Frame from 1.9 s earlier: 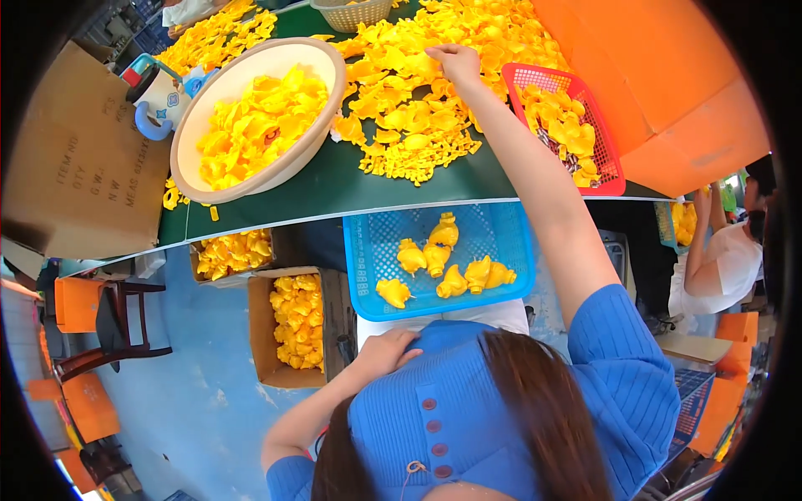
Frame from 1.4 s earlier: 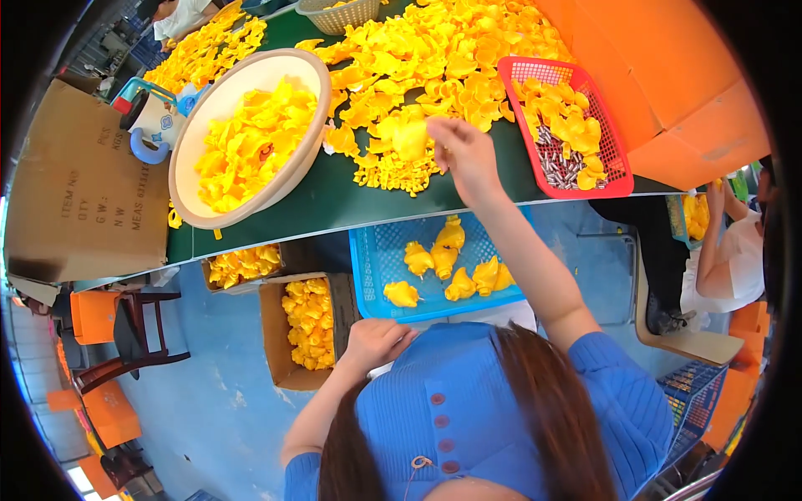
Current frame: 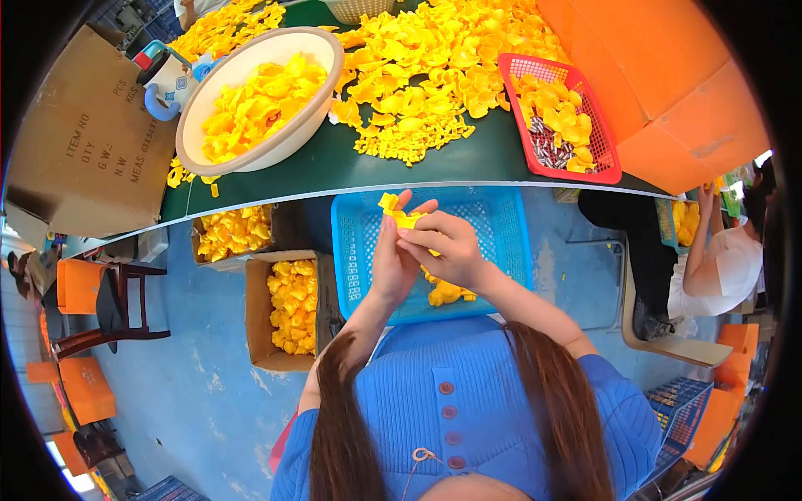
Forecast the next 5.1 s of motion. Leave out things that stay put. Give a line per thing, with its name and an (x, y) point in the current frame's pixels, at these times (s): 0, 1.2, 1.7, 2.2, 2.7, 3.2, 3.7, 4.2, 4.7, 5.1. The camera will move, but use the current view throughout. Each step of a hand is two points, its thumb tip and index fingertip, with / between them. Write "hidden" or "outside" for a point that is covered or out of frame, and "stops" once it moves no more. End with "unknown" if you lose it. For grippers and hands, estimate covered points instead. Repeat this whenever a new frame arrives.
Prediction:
yellow toy shell half with neck: (403, 218) (373, 218) (379, 223) (399, 234) (391, 232) (393, 232) (397, 232) (402, 233) (418, 242) (419, 242)
left hand: (383, 218)/(408, 194) (367, 228)/(363, 202) (392, 236)/(364, 209) (419, 248)/(385, 215) (408, 244)/(380, 215) (406, 242)/(379, 213) (408, 242)/(386, 213) (416, 247)/(394, 213) (428, 260)/(405, 217) (426, 259)/(408, 217)
right hand: (405, 246)/(404, 234) (410, 111)/(413, 109) (415, 199)/(412, 194) (420, 225)/(418, 217) (419, 242)/(410, 226) (490, 164)/(483, 152) (536, 150)/(541, 147) (549, 117)/(547, 118) (442, 223)/(436, 212) (444, 226)/(433, 219)

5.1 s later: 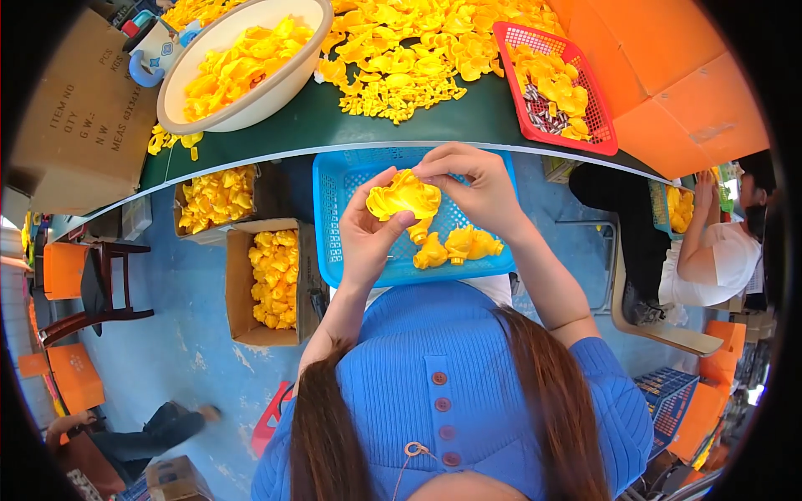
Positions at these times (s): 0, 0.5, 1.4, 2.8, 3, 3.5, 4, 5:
yellow toy shell half with neck: (403, 198) (403, 205) (391, 189) (393, 194) (394, 195) (379, 199) stops
small metal pin: (416, 173) (424, 184) (419, 182) (414, 221) (412, 225) (412, 215) hidden hidden
rounded yellow plastic cover piece: hidden hidden hidden (526, 60) (429, 138) (410, 175) (389, 205) (391, 201)
left hand: (411, 216)/(392, 173) (385, 213)/(392, 176) (418, 212)/(361, 162) (402, 209)/(387, 167) (399, 213)/(396, 170) (402, 217)/(365, 180) (415, 223)/(372, 198) (416, 214)/(378, 190)
right hand: (432, 181)/(420, 173) (429, 189)/(425, 180) (424, 191)/(425, 190) (534, 60)/(533, 53) (446, 127)/(439, 109) (420, 171)/(416, 155) (401, 183)/(403, 179) (399, 177)/(403, 175)

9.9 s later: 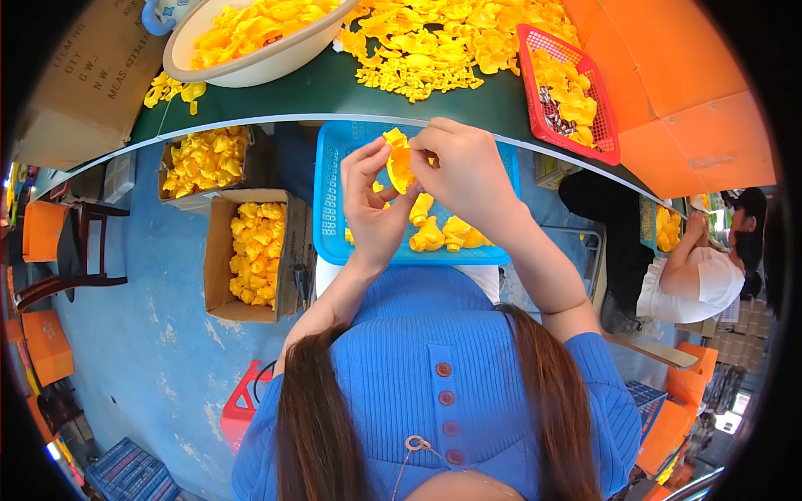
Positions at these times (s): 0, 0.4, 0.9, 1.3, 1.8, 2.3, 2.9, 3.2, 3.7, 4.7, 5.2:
yellow toy shell half with neck: (396, 162) (403, 165) (406, 165) (399, 164) (395, 163) (405, 166) (407, 167) (413, 169) (398, 161) (308, 157) (320, 153)
small metal pin: hidden hidden hidden hidden hidden hidden hidden hidden (415, 183) (323, 173) (331, 174)
rounded yellow plastic cover piece: (402, 164) (411, 169) (415, 170) (406, 168) (403, 166) (414, 170) (415, 170) (421, 169) (405, 151) (313, 147) (326, 146)
left hand: (423, 183)/(393, 147) (431, 187)/(399, 150) (433, 189)/(403, 152) (428, 189)/(394, 152) (423, 187)/(389, 151) (431, 193)/(401, 156) (432, 194)/(404, 157) (430, 191)/(403, 155) (410, 183)/(388, 139) (346, 163)/(290, 135) (354, 167)/(303, 133)
right hand: (421, 153)/(423, 151) (426, 153)/(424, 149) (432, 151)/(430, 149) (426, 153)/(424, 150) (423, 153)/(421, 149) (431, 153)/(428, 147) (432, 159)/(432, 157) (434, 150)/(432, 148) (424, 141)/(409, 131) (327, 113)/(333, 119) (291, 35)/(294, 33)

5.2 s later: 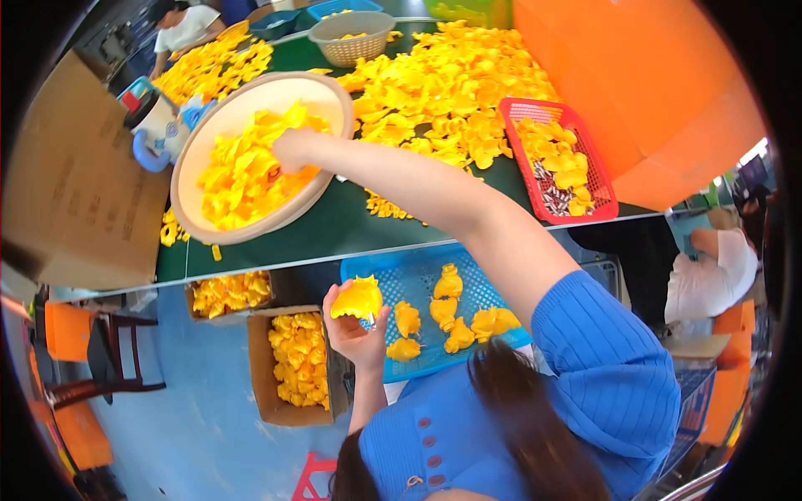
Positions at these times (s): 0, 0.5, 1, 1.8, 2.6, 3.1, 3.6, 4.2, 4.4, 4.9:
yellow toy shell half with neck: (356, 302) (367, 298) (409, 301) (434, 308) (450, 311) (451, 312) (455, 310) (457, 305) (459, 306) (465, 306)
small metal pin: (371, 319) (374, 321) (407, 320) (432, 327) (447, 327) (446, 329) (441, 326) (453, 318) stops
rounded yellow plastic cover piece: (360, 294) (373, 292) (414, 295) (439, 303) (453, 306) (455, 308) (459, 306) hidden hidden hidden
yellow toy shell half: hidden hidden hidden (474, 210) (476, 207) (486, 212) (489, 207) (468, 300) stops
left hand: (388, 307)/(335, 286) (393, 306)/(344, 281) (424, 310)/(390, 280) (454, 322)/(419, 285) (470, 325)/(437, 283) (472, 328)/(441, 282) (469, 330)/(441, 284) (471, 323)/(443, 287) stops
right hand: (290, 168)/(292, 162) (313, 93)/(314, 95) (475, 217)/(475, 213) (481, 216)/(481, 199) (471, 220)/(482, 190) (485, 219)/(488, 193) (492, 223)/(497, 197) (477, 318)/(471, 283) stops

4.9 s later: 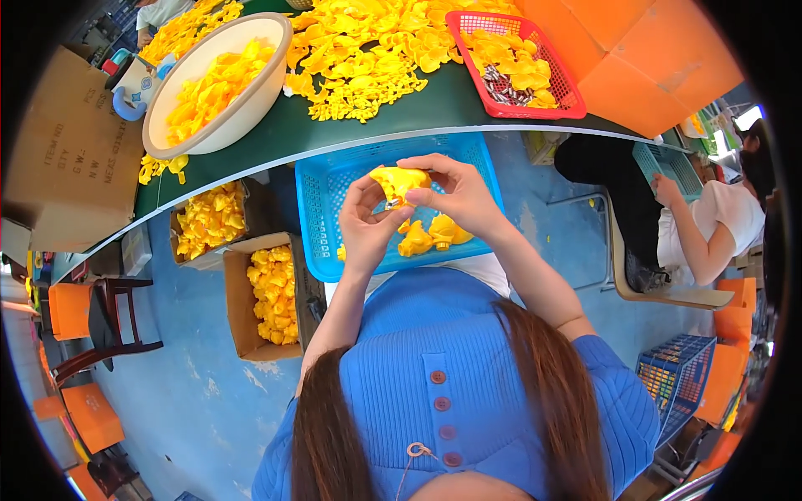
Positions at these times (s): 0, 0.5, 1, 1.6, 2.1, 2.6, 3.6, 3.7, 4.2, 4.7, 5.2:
yellow toy shell half with neck: (397, 189) (397, 188) (399, 189) (395, 189) (398, 200) (394, 204) (425, 205) (429, 209) (431, 222) (415, 205) (411, 205)
small metal pin: (392, 203) (391, 202) (394, 203) (389, 205) (373, 186) (363, 198) (403, 198) (410, 205) (414, 214) (379, 199) hidden
yellow toy shell half: (402, 179) (401, 178) (403, 180) (399, 182) (401, 193) (395, 197) (427, 198) (433, 203) (435, 219) (416, 200) (412, 201)
left hand: (411, 209)/(382, 170) (410, 208)/(383, 170) (412, 209)/(386, 170) (410, 207)/(379, 169) (389, 193)/(393, 175) (397, 205)/(389, 181) (422, 225)/(409, 208) (426, 229)/(415, 209) (426, 236)/(419, 211) (416, 224)/(414, 194) (410, 202)/(407, 207)
right hand: (409, 196)/(402, 167) (408, 193)/(403, 167) (410, 195)/(404, 169) (406, 198)/(399, 170) (397, 217)/(400, 167) (398, 225)/(396, 173) (407, 207)/(416, 185) (412, 214)/(419, 188) (407, 227)/(412, 203) (431, 221)/(431, 189) (426, 191)/(426, 203)

